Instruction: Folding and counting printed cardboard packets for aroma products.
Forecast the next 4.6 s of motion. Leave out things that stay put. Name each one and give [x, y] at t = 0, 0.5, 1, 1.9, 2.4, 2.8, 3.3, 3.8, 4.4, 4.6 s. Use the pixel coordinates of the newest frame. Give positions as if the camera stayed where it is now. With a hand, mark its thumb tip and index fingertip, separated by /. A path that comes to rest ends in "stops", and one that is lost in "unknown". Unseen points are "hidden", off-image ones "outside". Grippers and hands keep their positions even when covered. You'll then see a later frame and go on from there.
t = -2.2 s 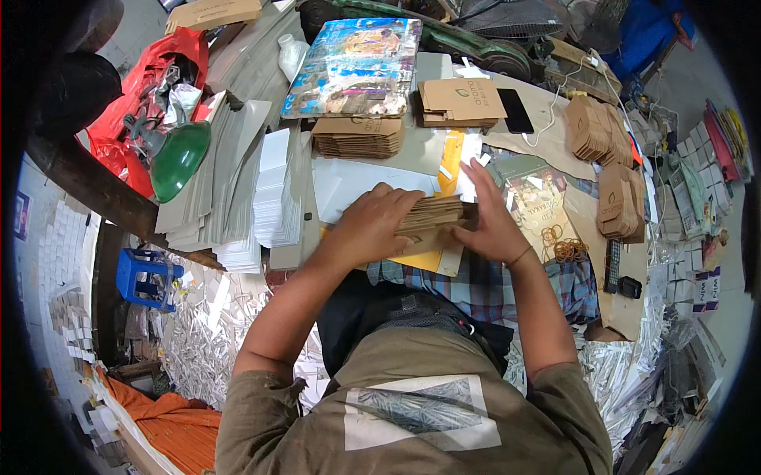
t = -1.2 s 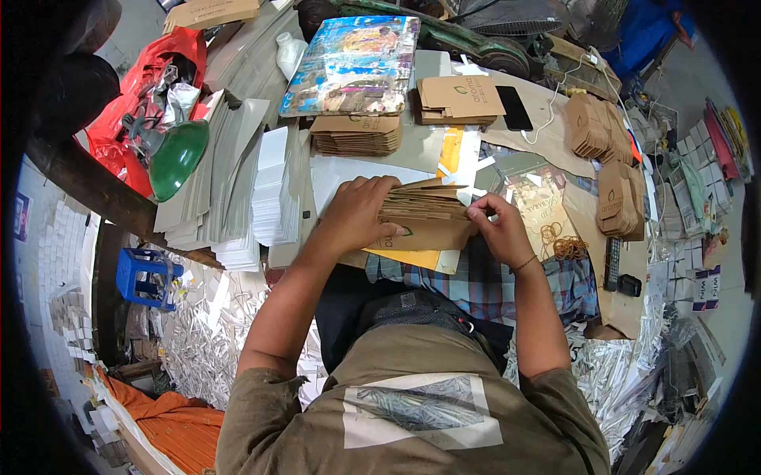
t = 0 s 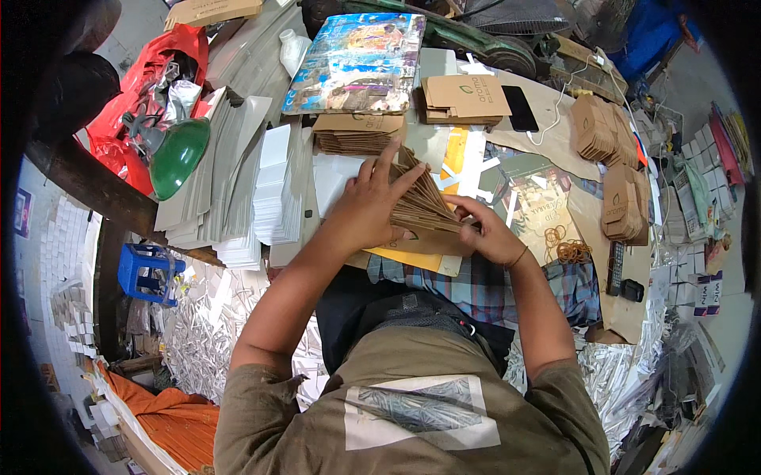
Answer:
stack of folded brown cardboard packets: [423, 214] [427, 214] [422, 214] [393, 221] [393, 223] [410, 216] [396, 212] [409, 223] [401, 218] [401, 218]
left hand: [403, 236]/[416, 160] [406, 234]/[410, 182] [398, 237]/[410, 186] [404, 256]/[377, 176] [382, 248]/[386, 194] [381, 227]/[387, 196] [392, 230]/[397, 189] [387, 235]/[388, 182] [365, 235]/[352, 213] [383, 257]/[371, 222]
right hand: [450, 232]/[442, 198] [447, 234]/[458, 178] [446, 234]/[449, 179] [424, 227]/[403, 198] [417, 237]/[401, 193] [447, 240]/[444, 222] [407, 225]/[407, 182] [435, 235]/[431, 179] [439, 246]/[436, 195] [440, 241]/[436, 192]

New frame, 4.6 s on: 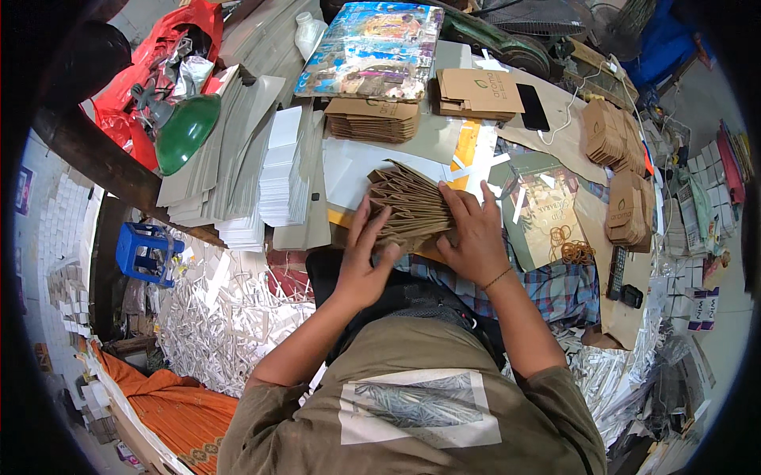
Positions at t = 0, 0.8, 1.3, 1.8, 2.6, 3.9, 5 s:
stack of folded brown cardboard packets: [410, 207] [415, 207] [421, 212] [432, 211] [427, 199] [415, 225] [410, 209]
left hand: [389, 244]/[380, 208] [397, 224]/[387, 204] [397, 200]/[397, 194] [419, 241]/[439, 174] [403, 215]/[414, 158] [401, 224]/[398, 185] [390, 217]/[357, 186]
right hand: [447, 232]/[447, 182] [448, 237]/[449, 185] [451, 233]/[448, 188] [457, 216]/[451, 196] [453, 207]/[454, 179] [423, 213]/[428, 184] [399, 219]/[413, 198]

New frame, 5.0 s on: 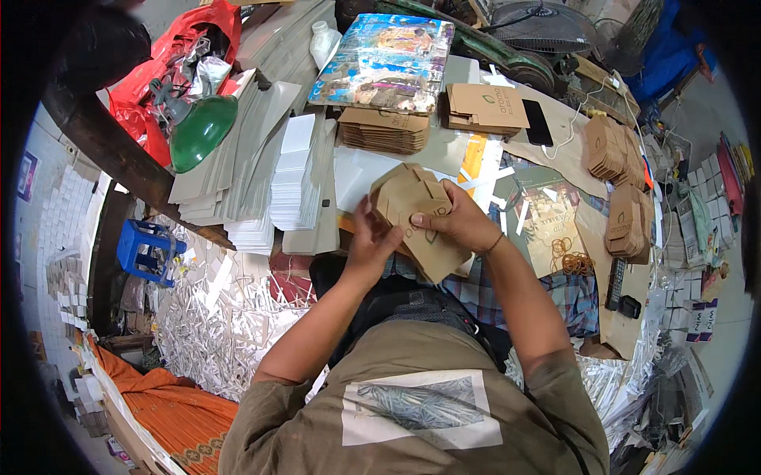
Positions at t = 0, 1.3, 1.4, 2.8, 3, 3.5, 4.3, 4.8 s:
stack of folded brown cardboard packets: [419, 218] [425, 217] [426, 215] [443, 219] [447, 220] [446, 206] [432, 217] [431, 215]
left hand: [400, 225]/[368, 194] [405, 228]/[397, 171] [400, 228]/[395, 173] [410, 239]/[423, 201] [423, 237]/[427, 205] [440, 226]/[430, 195] [407, 230]/[406, 190] [417, 244]/[394, 173]
right hand: [408, 228]/[422, 208] [434, 237]/[450, 179] [440, 235]/[452, 181] [459, 240]/[477, 178] [462, 234]/[484, 177] [464, 210]/[474, 184] [461, 234]/[460, 193] [453, 236]/[476, 184]

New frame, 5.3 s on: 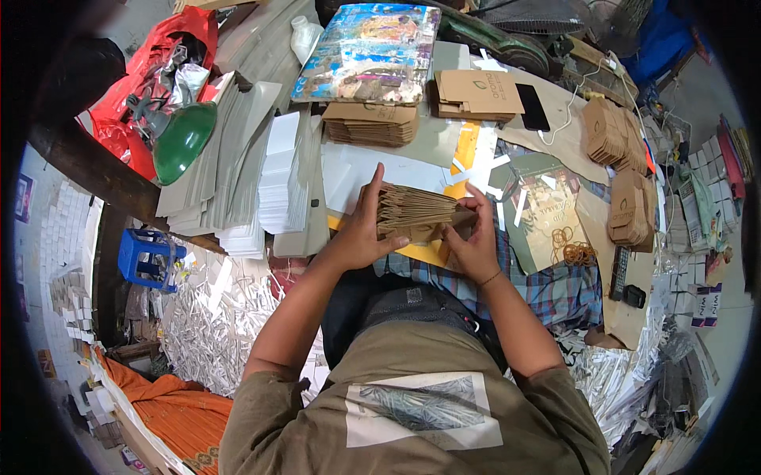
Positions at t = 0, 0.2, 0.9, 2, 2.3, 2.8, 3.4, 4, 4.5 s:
stack of folded brown cardboard packets: [420, 211] [418, 215] [423, 197] [425, 195] [421, 202] [432, 195] [428, 211] stops
left hand: [407, 238]/[378, 167] [407, 241]/[379, 178] [402, 205]/[387, 172] [418, 201]/[407, 177] [414, 208]/[396, 169] [400, 206]/[425, 149] [395, 222]/[399, 185] [399, 228]/[401, 187] [395, 229]/[406, 198]
right hand: [442, 227]/[469, 182] [441, 229]/[466, 187] [447, 205]/[450, 193] [435, 206]/[446, 162] [429, 208]/[442, 150] [442, 205]/[470, 139] [440, 234]/[464, 169] [430, 251]/[481, 196] [436, 235]/[466, 151]

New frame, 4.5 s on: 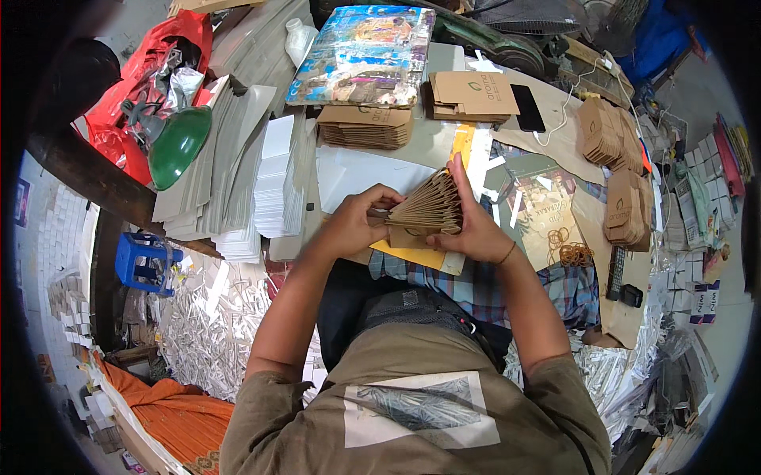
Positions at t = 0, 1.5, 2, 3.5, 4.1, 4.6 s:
stack of folded brown cardboard packets: [428, 210] [426, 203] [446, 202] [409, 172] [414, 214] [405, 204]
stack of folded brown cardboard packets: [365, 127] [365, 127] [373, 124] [393, 182] hidden hidden
left hand: [392, 232]/[403, 201] [361, 115]/[353, 135] [375, 114]/[364, 130] [371, 147]/[375, 142] [377, 214]/[407, 155] [387, 212]/[402, 176]
right hand: [433, 237]/[462, 153] [447, 214]/[458, 197] [469, 219]/[480, 203] [390, 224]/[412, 171] [439, 235]/[426, 183] [413, 234]/[423, 164]

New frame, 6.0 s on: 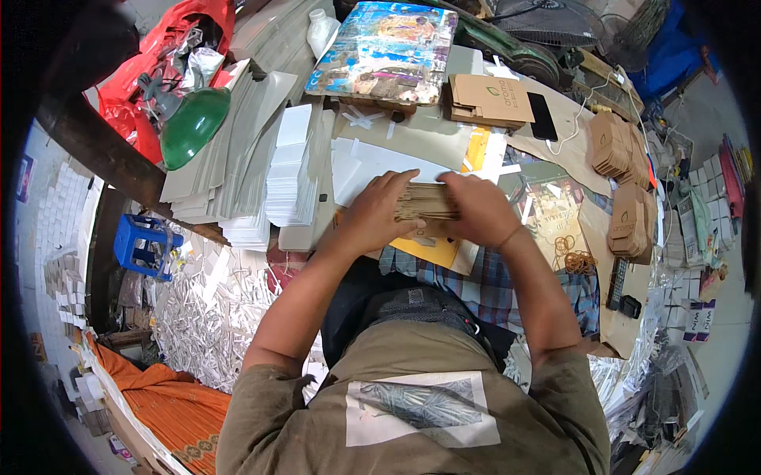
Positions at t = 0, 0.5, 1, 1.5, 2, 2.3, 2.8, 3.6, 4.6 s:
stack of folded brown cardboard packets: [426, 207] [435, 209] [425, 202] [425, 196] [424, 197] [423, 196] [422, 198] [441, 223] [429, 226]
left hand: [420, 229]/[417, 170] [414, 230]/[422, 155] [401, 193]/[408, 170] [405, 181]/[382, 172] [399, 181]/[392, 174] [394, 175]/[381, 154] [400, 172]/[399, 144] [424, 214]/[433, 183] [410, 226]/[408, 179]
right hand: [445, 222]/[443, 182] [452, 223]/[466, 174] [454, 224]/[461, 189] [451, 223]/[460, 191] [450, 223]/[460, 190] [450, 225]/[458, 193] [447, 221]/[457, 207] [452, 218]/[461, 202] [425, 217]/[431, 191]

